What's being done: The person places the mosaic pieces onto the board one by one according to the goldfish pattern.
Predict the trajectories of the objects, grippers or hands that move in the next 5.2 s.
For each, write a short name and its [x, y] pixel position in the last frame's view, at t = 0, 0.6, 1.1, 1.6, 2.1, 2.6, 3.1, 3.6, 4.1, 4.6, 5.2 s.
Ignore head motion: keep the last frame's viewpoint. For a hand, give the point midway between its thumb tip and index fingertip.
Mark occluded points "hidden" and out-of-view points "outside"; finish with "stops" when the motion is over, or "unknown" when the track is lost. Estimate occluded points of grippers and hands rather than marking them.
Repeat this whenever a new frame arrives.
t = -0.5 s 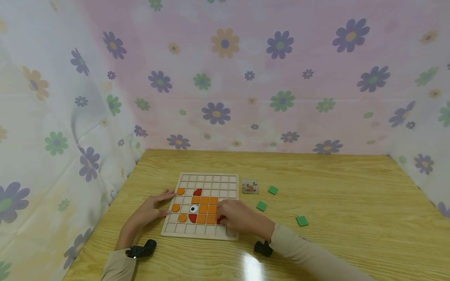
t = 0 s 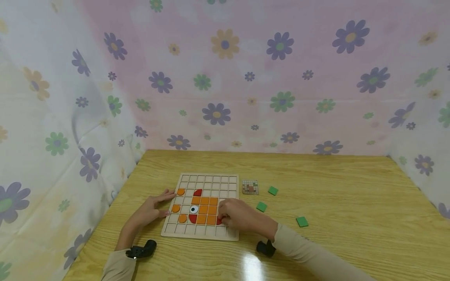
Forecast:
green square tile: [262, 207] [262, 206] [263, 206] [258, 203] [242, 191] [229, 185] [224, 185] stops
right hand: [224, 221] [247, 211] [263, 210] [260, 207] [242, 194] [229, 189] [225, 189] [226, 190] [227, 191] [238, 195] [262, 196]

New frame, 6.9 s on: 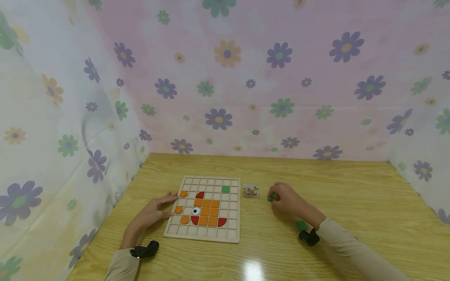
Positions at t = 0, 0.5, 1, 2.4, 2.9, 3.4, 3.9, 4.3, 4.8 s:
green square tile: [272, 197] [262, 198] [250, 198] [226, 198] stops
right hand: [277, 200] [266, 200] [255, 199] [229, 198] [231, 202] [264, 212] [294, 228] [304, 231] [301, 229]

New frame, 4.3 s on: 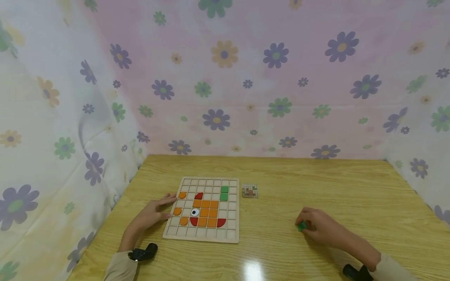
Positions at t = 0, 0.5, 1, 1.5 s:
green square tile: [302, 226] [297, 225] [276, 211] [247, 201]
right hand: [302, 230] [299, 228] [279, 214] [250, 202]

